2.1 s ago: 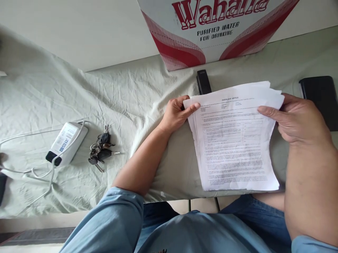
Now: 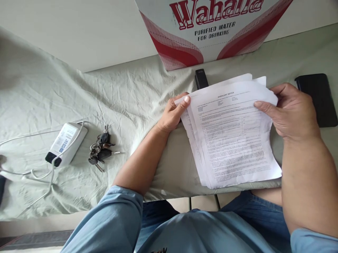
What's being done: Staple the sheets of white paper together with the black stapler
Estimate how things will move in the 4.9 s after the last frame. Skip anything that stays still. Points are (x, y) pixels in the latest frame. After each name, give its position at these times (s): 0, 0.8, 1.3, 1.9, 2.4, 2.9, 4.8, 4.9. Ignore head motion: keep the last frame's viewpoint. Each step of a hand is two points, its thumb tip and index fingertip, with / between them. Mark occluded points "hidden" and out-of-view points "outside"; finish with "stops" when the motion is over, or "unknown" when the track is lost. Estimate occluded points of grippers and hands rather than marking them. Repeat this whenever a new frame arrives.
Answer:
stack of printed white paper sheets: (232, 134) (228, 67) (242, 80) (244, 70) (241, 111) (234, 146) hidden (239, 140)
left hand: (188, 97)/(188, 108) (167, 79)/(172, 82) (183, 99)/(178, 91) (186, 92)/(182, 105) (193, 100)/(180, 116) (199, 113)/(197, 114) (187, 108)/(205, 97) (187, 108)/(205, 97)
right hand: (247, 104)/(262, 97) (254, 105)/(263, 79) (260, 113)/(281, 81) (256, 107)/(269, 78) (302, 97)/(290, 86) (239, 119)/(245, 125) unknown

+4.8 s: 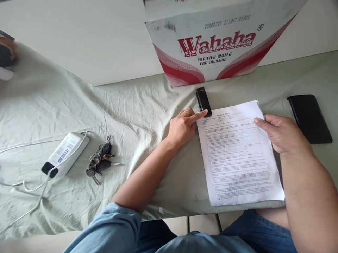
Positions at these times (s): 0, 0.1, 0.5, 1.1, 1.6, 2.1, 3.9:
stack of printed white paper sheets: hidden (239, 153) (259, 149) (254, 148) (228, 145) (226, 141) (225, 135)
left hand: (189, 120)/(205, 111) (188, 121)/(205, 110) (189, 120)/(205, 110) (189, 115)/(188, 98) (201, 122)/(204, 133) (194, 113)/(196, 122) (198, 117)/(196, 120)

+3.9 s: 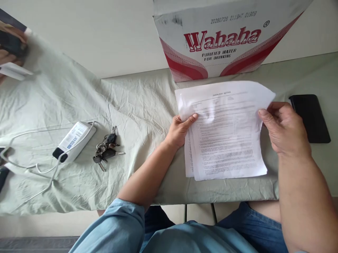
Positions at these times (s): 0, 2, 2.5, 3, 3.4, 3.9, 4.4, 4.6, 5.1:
stack of printed white paper sheets: (225, 131) (244, 101) (251, 99) (253, 100) (243, 109) (241, 155) (241, 141) (238, 136) (236, 140)
left hand: (199, 113)/(198, 116) (182, 112)/(179, 103) (194, 126)/(191, 112) (201, 126)/(195, 115) (193, 113)/(189, 115) (210, 137)/(203, 135) (204, 122)/(202, 111) (200, 116)/(198, 113) (204, 121)/(200, 121)
right hand: (256, 110)/(261, 108) (269, 130)/(275, 107) (273, 135)/(294, 98) (279, 137)/(288, 101) (285, 123)/(283, 109) (258, 137)/(253, 119) (255, 120)/(258, 116) (253, 118)/(256, 113) (252, 118)/(251, 118)

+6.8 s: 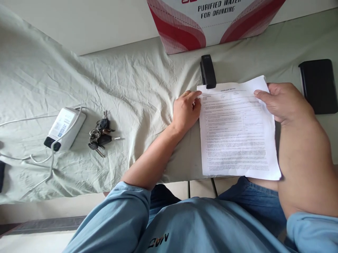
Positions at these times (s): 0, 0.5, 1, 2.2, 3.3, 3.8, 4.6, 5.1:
stack of printed white paper sheets: (238, 130) hidden hidden (230, 107) (227, 105) (235, 99) (233, 103) (233, 102)
left hand: (196, 99)/(203, 93) (201, 101)/(214, 86) (202, 100)/(211, 84) (181, 80)/(189, 83) (196, 87)/(200, 90) (197, 85)/(200, 89) (204, 93)/(204, 93) (188, 79)/(199, 84)

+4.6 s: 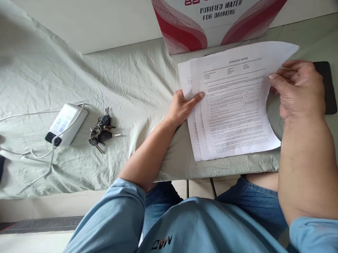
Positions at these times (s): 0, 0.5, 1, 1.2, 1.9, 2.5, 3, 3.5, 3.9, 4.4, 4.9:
stack of printed white paper sheets: (232, 103) (233, 102) (237, 104) (240, 102) (234, 103) (211, 51) (243, 44) (248, 69) (250, 62) (257, 65) (246, 111)
left hand: (205, 91)/(204, 92) (189, 78)/(200, 84) (204, 91)/(203, 91) (202, 89)/(201, 89) (203, 90)/(204, 92) (163, 70)/(172, 66) (175, 77)/(180, 70) (179, 81)/(179, 80) unknown
right hand: (258, 77)/(277, 67) (260, 79)/(272, 75) (269, 79)/(281, 78) (277, 78)/(287, 78) (261, 73)/(269, 77) (265, 89)/(251, 84) unknown

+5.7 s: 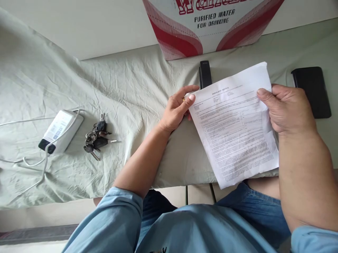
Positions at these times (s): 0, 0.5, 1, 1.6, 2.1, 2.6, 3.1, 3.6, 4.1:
stack of printed white paper sheets: (235, 126) (236, 135) (228, 134) (238, 142) (238, 143) (239, 139) (228, 142) (234, 118) (227, 112)
left hand: (194, 92)/(198, 90) (205, 103)/(203, 105) (189, 94)/(184, 86) (188, 100)/(189, 87) (190, 102)/(198, 97) (194, 102)/(203, 89) (194, 100)/(201, 87) (204, 103)/(190, 112) (188, 91)/(189, 98)

